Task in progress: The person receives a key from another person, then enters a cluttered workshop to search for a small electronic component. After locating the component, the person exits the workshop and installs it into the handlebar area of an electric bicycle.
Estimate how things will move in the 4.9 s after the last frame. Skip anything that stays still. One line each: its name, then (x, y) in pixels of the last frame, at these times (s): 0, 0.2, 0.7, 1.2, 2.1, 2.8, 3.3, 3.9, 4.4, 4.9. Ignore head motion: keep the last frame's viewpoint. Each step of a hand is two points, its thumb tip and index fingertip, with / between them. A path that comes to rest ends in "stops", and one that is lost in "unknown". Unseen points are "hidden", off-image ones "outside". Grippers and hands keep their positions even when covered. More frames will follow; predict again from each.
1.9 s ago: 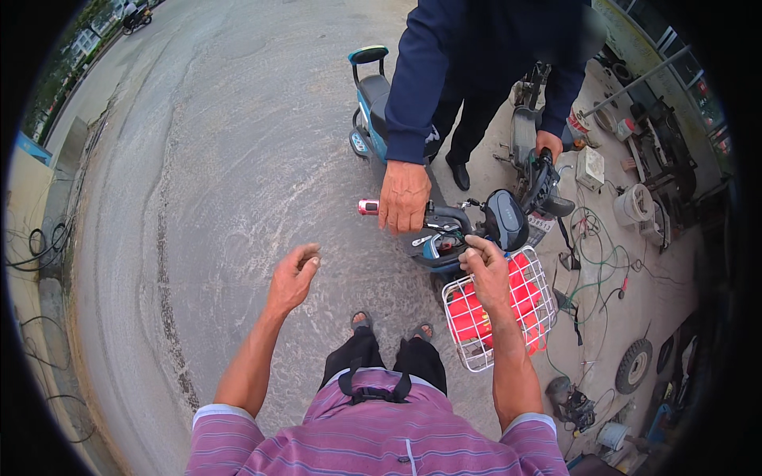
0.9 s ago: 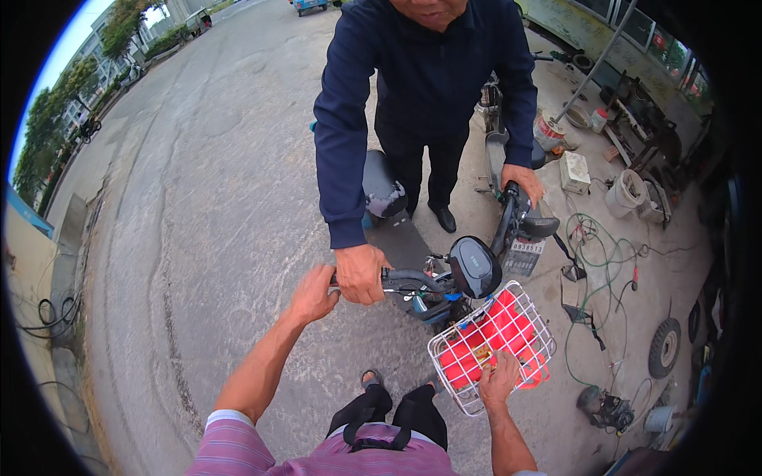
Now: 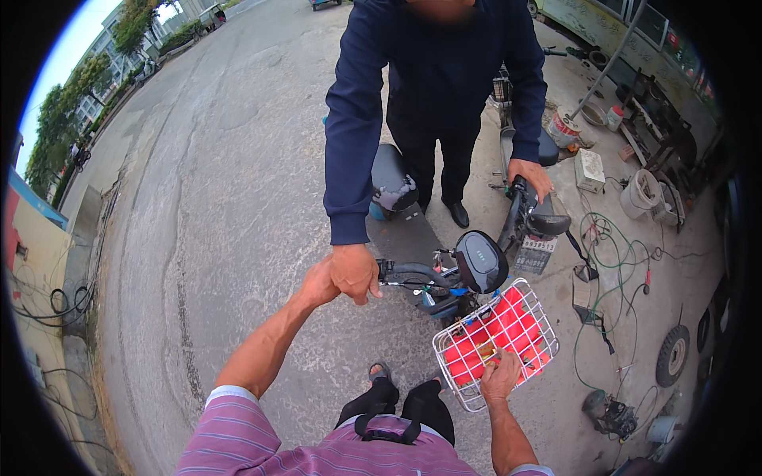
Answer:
silver brake lever: (363, 317) (363, 317) (363, 317) (363, 316) (362, 304) (360, 289) (372, 296) stops
left hand: (352, 279)/(348, 264) (340, 284)/(341, 259) (335, 313)/(333, 304) (360, 306)/(375, 307) (360, 313)/(360, 321) (364, 300)/(371, 277) (380, 289)/(384, 267) (380, 287)/(377, 270) (383, 284)/(377, 261) (388, 314)/(393, 298)
right hand: (495, 365)/(502, 351) (493, 365)/(501, 351) (493, 365)/(501, 351) (491, 365)/(500, 350) (488, 355)/(498, 348) (490, 356)/(500, 349) (488, 355)/(498, 349) (489, 353)/(499, 347) (483, 354)/(497, 343) (474, 475)/(472, 474)

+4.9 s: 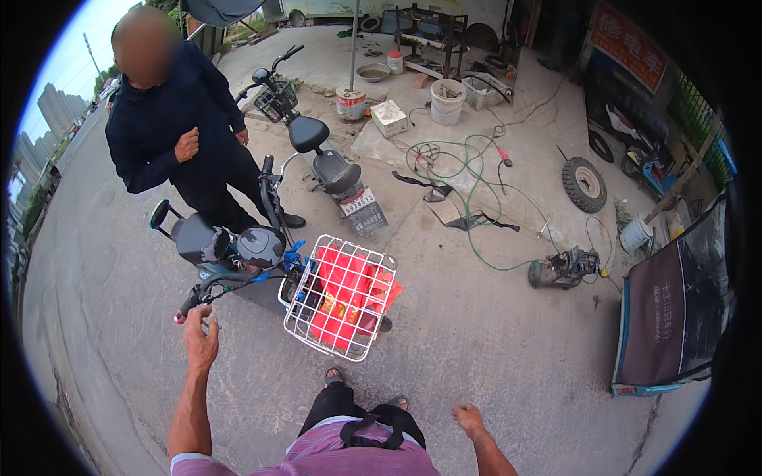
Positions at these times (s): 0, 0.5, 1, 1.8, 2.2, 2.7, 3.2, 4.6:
left hand: (215, 323)/(209, 310) (366, 331)/(365, 321) (379, 301)/(373, 295) (411, 268)/(411, 272) (468, 163)/(464, 166) (486, 185)/(487, 185) (513, 127)/(511, 132) (512, 107)/(513, 110)
right hand: (453, 410)/(453, 410) (485, 423)/(482, 424) (486, 427)/(484, 426) (545, 301)/(543, 303) (542, 321)/(542, 323) (577, 194)/(575, 197) (574, 197)/(570, 199) (562, 124)/(562, 126)

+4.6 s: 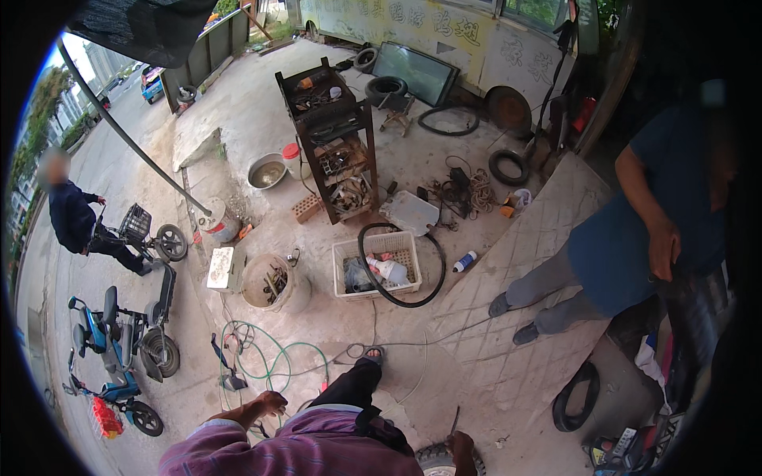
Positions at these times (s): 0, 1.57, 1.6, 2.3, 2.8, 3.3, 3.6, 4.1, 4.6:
left hand: (287, 402)/(287, 406) (435, 192)/(433, 193) (438, 186)/(435, 187) (528, 170)/(528, 169) (568, 146)/(566, 147) (609, 149)/(607, 151) (615, 139)/(612, 141) (601, 128)/(600, 130) (621, 121)/(620, 121)
right hand: (455, 433)/(451, 434) (505, 328)/(502, 328) (507, 321)/(504, 321) (567, 245)/(563, 246) (606, 219)/(602, 222) (620, 218)/(615, 222) (620, 227)/(614, 232) (660, 200)/(657, 201) (656, 171)/(653, 173)

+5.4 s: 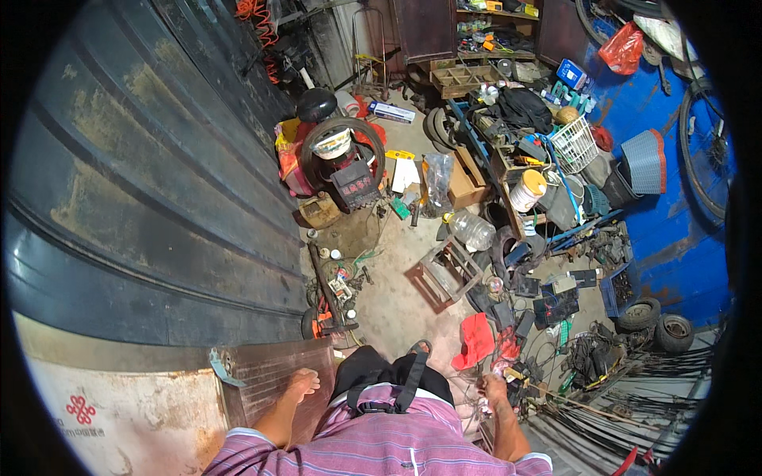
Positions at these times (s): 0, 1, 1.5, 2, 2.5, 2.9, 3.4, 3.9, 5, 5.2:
left hand: (316, 373)/(316, 374) (293, 223)/(295, 227) (330, 135)/(332, 137) (368, 112)/(369, 116) (439, 94)/(438, 98) (488, 110)/(489, 114) (503, 139)/(503, 145) (526, 150)/(520, 170) (544, 133)/(535, 146) (538, 136)/(530, 147)
right hand: (484, 377)/(481, 378) (450, 325)/(447, 329) (460, 275)/(457, 277) (462, 250)/(458, 253) (450, 199)/(447, 199) (420, 165)/(423, 167) (415, 171)/(418, 175) (411, 175)/(413, 178) (408, 176)/(409, 179) (405, 177)/(407, 180)

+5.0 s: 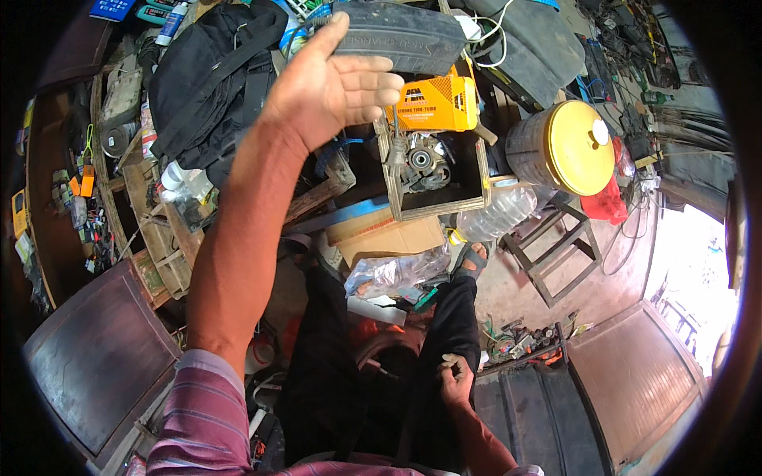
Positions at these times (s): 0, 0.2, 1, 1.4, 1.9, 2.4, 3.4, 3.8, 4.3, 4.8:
black battery charger: (391, 38) (396, 45) (393, 55) stops
left hand: (337, 23)/(387, 68) (352, 49)/(390, 89) (447, 161)/(424, 137) (437, 152)/(426, 145) (403, 138)/(388, 136) (415, 147)/(412, 142) (430, 154)/(421, 130) (425, 148)/(414, 133) (402, 122)/(397, 122) (420, 146)/(417, 141)

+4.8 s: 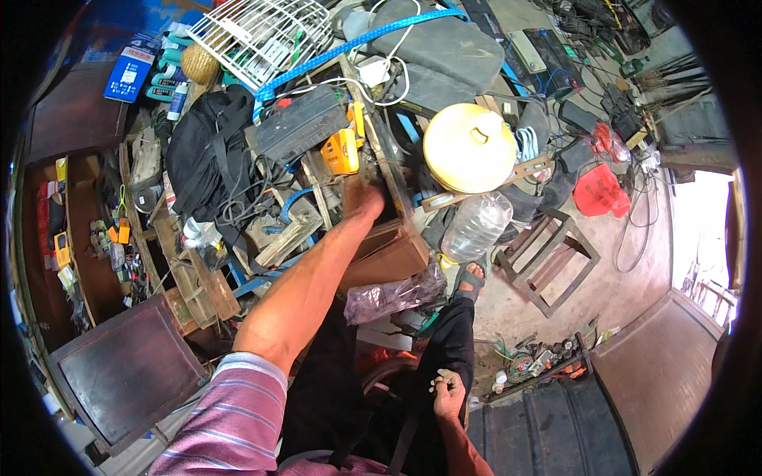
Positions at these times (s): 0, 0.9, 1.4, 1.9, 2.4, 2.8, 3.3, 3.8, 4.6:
black battery charger: (300, 124) (300, 124) (300, 124) (300, 124) (300, 124) (300, 124) (308, 118) (272, 73) (274, 84)
orange inner tube box: (341, 152) (341, 152) (341, 152) (357, 131) (305, 152) (358, 222) (347, 218) stops
wooden-handled tool: (358, 167) (358, 167) (358, 167) (358, 167) (358, 167) (358, 167) (358, 167) (358, 167) (372, 157)
left hand: (371, 183)/(370, 179) (325, 227)/(325, 222) (346, 223)/(336, 202) (354, 150)/(346, 130) (289, 161)/(285, 144) (358, 239)/(354, 215) (305, 136)/(299, 98) (269, 76)/(253, 52) (368, 152)/(350, 104)

